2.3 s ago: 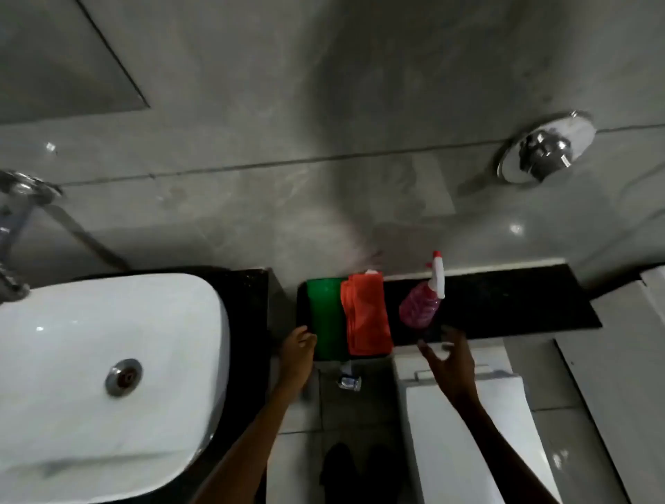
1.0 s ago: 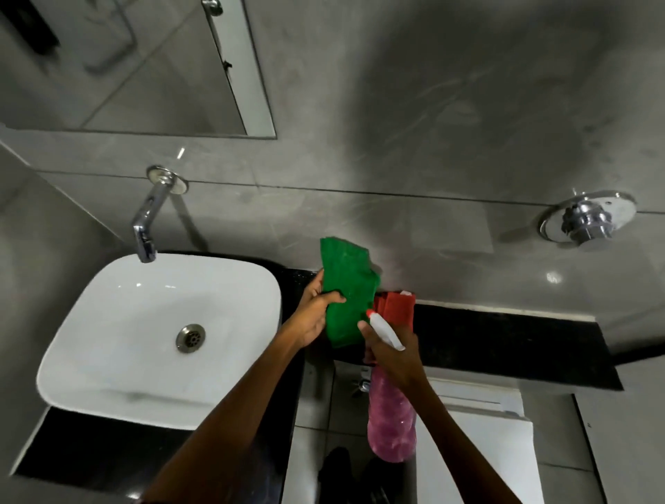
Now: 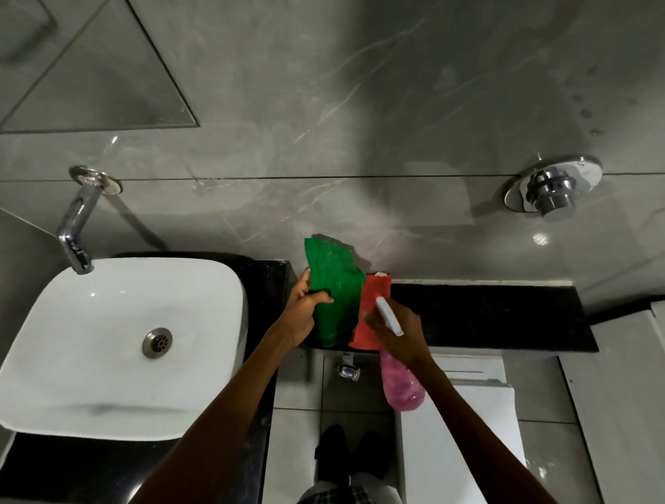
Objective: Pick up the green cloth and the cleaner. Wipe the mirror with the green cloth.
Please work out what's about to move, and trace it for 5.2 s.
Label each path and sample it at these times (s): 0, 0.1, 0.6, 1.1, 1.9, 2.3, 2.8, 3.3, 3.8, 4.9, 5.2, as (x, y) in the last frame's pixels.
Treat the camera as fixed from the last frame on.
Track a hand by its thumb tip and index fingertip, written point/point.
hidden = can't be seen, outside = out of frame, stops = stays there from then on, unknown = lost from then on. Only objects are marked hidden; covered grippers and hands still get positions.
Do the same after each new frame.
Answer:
green cloth: (335, 289) (335, 293) (330, 315) (241, 297) hidden hidden hidden hidden hidden hidden hidden
pink spray bottle: (399, 369) (410, 341) (418, 292) stops
left hand: (333, 305)/(332, 271) (333, 308)/(333, 275) (329, 327)/(327, 292) (227, 304)/(240, 245) outside outside outside outside outside outside outside
right hand: (367, 320)/(372, 319) (398, 300)/(401, 297) (417, 282)/(431, 265) (245, 258)/(213, 268) unknown

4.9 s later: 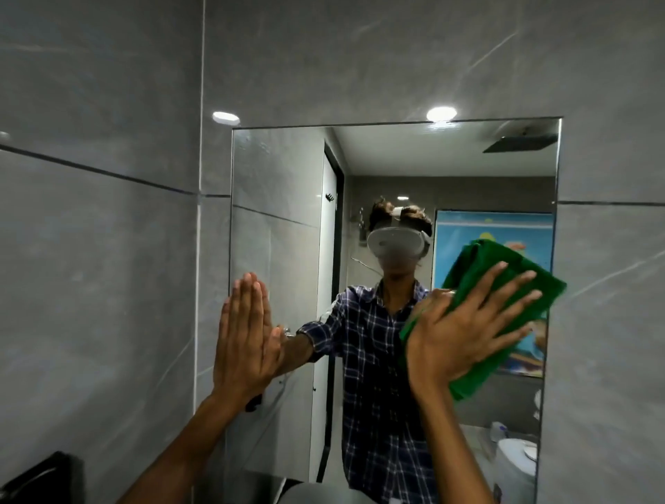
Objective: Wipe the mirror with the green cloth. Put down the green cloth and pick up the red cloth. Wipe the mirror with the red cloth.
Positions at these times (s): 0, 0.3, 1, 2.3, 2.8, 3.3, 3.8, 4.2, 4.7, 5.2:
green cloth: (486, 307) (336, 283) outside outside stops
red cloth: outside outside outside outside outside (546, 455) (482, 282) (402, 254) (424, 252) (426, 136)
left hand: (274, 323)/(254, 282) (271, 323)/(253, 284) outside outside outside (543, 456)/(513, 413) (377, 313)/(364, 263) (261, 320)/(243, 285) (258, 321)/(242, 284) (266, 325)/(246, 285)
right hand: (455, 289)/(511, 268) (312, 292)/(314, 250) outside outside outside (587, 453)/(603, 406) (477, 295)/(513, 255) (370, 262)/(397, 238) (413, 276)/(437, 223) (401, 142)/(444, 102)

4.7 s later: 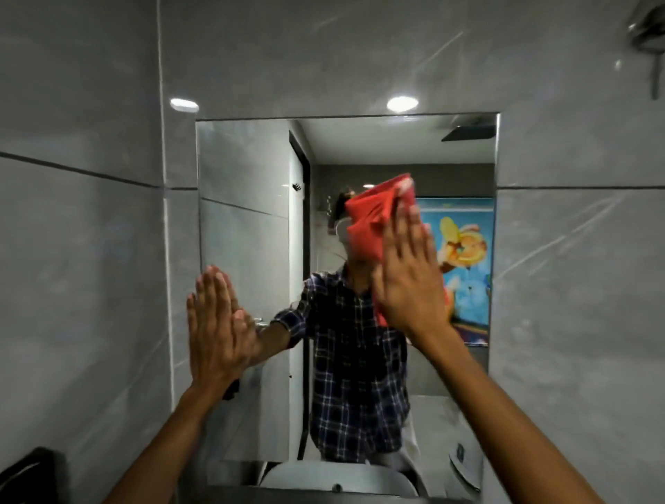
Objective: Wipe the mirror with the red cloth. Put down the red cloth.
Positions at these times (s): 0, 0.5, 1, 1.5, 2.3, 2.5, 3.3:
red cloth: (387, 237) (385, 129) (464, 149) (235, 163) (309, 310) (344, 360) outside
left hand: (234, 310)/(215, 276) (242, 314)/(219, 276) (240, 311)/(218, 276) (239, 313)/(219, 279) (239, 317)/(208, 287) (300, 378)/(289, 350) outside
right hand: (378, 259)/(397, 210) (362, 135)/(399, 98) (446, 175)/(485, 126) (229, 187)/(238, 136) (295, 333)/(295, 292) (310, 371)/(306, 327) outside

